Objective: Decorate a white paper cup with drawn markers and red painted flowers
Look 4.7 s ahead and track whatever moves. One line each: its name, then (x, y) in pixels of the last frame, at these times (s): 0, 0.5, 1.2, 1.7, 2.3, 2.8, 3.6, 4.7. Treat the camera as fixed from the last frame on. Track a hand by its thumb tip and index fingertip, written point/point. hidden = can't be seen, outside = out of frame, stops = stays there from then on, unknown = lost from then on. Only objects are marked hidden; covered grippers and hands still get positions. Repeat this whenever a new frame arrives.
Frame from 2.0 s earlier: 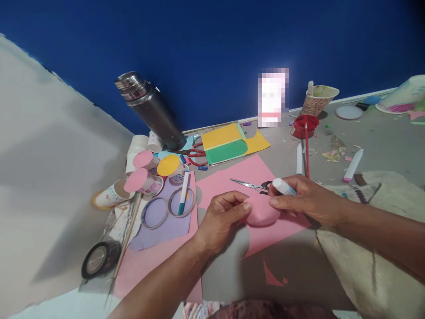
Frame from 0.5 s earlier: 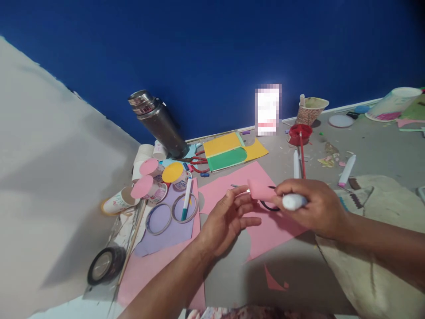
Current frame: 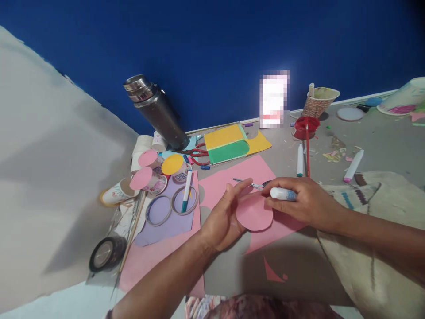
pink paper circle: (254, 212) (265, 213) (267, 187) (260, 201) (254, 197) (247, 195) (246, 191) (242, 201)
white glue stick: (283, 194) (281, 193) (294, 193) (287, 176) (284, 170) (282, 159) (280, 148) (277, 152)
left hand: (232, 179)/(253, 181) (255, 200)/(252, 210) (239, 182)/(260, 220) (260, 206)/(258, 207) (254, 196)/(253, 200) (250, 191)/(248, 198) (247, 201)/(246, 195) (221, 173)/(248, 178)
right hand: (262, 199)/(264, 199) (265, 197)/(283, 203) (274, 184)/(277, 191) (267, 191)/(271, 195) (270, 174)/(274, 186) unknown

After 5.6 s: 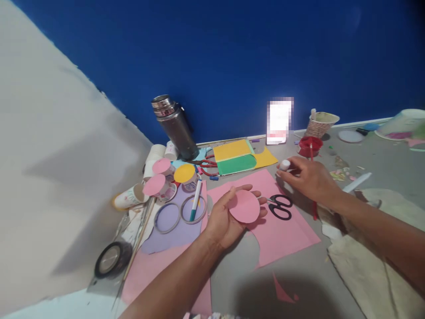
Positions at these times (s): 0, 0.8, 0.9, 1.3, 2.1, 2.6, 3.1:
pink paper circle: (244, 206) (245, 217) (244, 216) (246, 216) (247, 211) (242, 205) hidden
white glue stick: (284, 168) (277, 184) (278, 188) (277, 204) (281, 176) (284, 169) (284, 167)
left hand: (235, 184)/(250, 187) (242, 196)/(254, 195) (241, 196)/(252, 195) (244, 197)/(251, 194) (245, 193)/(253, 191) (250, 191)/(247, 184) (247, 149)/(246, 144)
right hand: (279, 171)/(284, 173) (273, 189)/(272, 186) (273, 191)/(272, 187) (270, 202)/(268, 194) (277, 180)/(272, 171) (278, 173)/(280, 169) (284, 175)/(283, 171)

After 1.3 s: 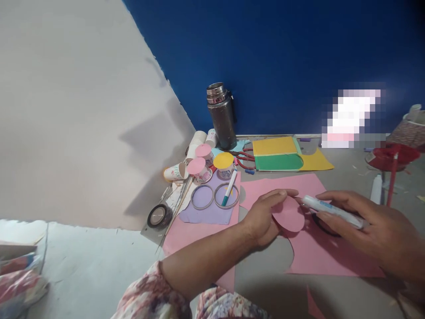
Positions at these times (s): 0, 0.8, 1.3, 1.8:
pink paper circle: (289, 214) (292, 210) (286, 201) hidden
white glue stick: (333, 213) (345, 182) (347, 175) (345, 174)
left hand: (290, 194)/(296, 194) (293, 190)/(299, 191) (299, 190)/(294, 182) (296, 145)/(296, 140)
right hand: (321, 208)/(318, 199) (338, 186)/(329, 174) (337, 178)/(338, 175) (341, 183)/(342, 179)

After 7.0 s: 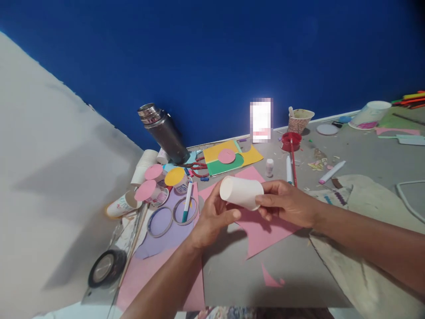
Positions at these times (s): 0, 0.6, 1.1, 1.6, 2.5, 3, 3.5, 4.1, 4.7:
white paper cup: (242, 192) (209, 186) (218, 188) (214, 188) (225, 193) (227, 201) stops
white marker with pink end: (332, 172) (332, 172) (332, 172) (332, 169) (276, 152) (207, 207) (208, 208) (210, 207) (218, 214)
left hand: (242, 213)/(237, 180) (207, 181)/(208, 174) (212, 178)/(217, 172) (210, 179)/(213, 174) (219, 183)/(233, 183) (222, 189)/(233, 188) (226, 191)/(233, 192) stops
right hand: (255, 203)/(252, 206) (289, 131)/(295, 140) (293, 185)/(297, 190) (339, 153)/(337, 161) (290, 145)/(293, 155) (257, 201)/(257, 200) (249, 209)/(243, 213) (249, 209)/(244, 213) (250, 216)/(247, 221)

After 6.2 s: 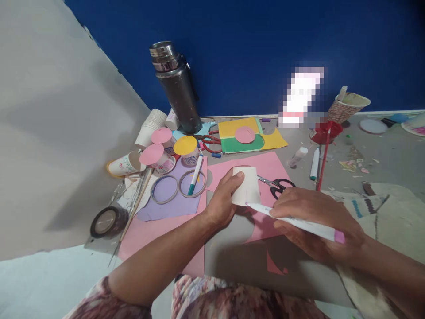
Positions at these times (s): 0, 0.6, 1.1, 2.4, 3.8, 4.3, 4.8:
white marker with pink end: (296, 222) (299, 214) (301, 216) (305, 230) (311, 234) (316, 233) (323, 235)
left hand: (246, 172)/(248, 176) (246, 174)/(250, 173) (245, 173)/(250, 171) (243, 174)/(248, 168) stops
right hand: (275, 219)/(271, 222) (276, 210)/(270, 211) (276, 209)/(271, 211) (275, 217)/(278, 217) (280, 219)/(283, 218) (281, 217)/(287, 221) (287, 217)/(289, 222)

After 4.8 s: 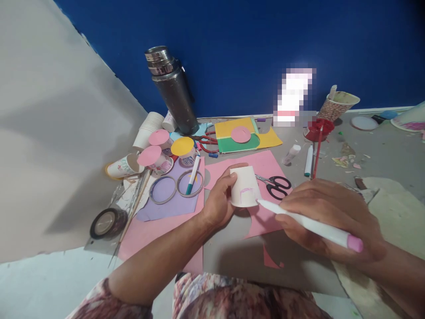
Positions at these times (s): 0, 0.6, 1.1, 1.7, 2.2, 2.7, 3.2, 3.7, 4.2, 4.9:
white marker with pink end: (310, 225) (306, 214) (308, 210) (308, 212) (309, 213) (305, 215) (306, 215) (302, 223) (302, 222) (307, 217)
left hand: (238, 174)/(245, 165) (239, 174)/(246, 165) (241, 177)/(248, 169) (242, 178)/(249, 170) (240, 176)/(248, 169) (244, 179)/(250, 171) (244, 178)/(248, 169) (247, 178)/(248, 170) stops
right hand: (278, 210)/(280, 215) (277, 206)/(277, 211) (278, 202)/(278, 205) (276, 202)/(276, 207) (278, 201)/(281, 211) (274, 205)/(275, 208) (275, 205)/(277, 207) (272, 215)/(274, 216) (272, 213)/(272, 214) (276, 206)/(277, 207)

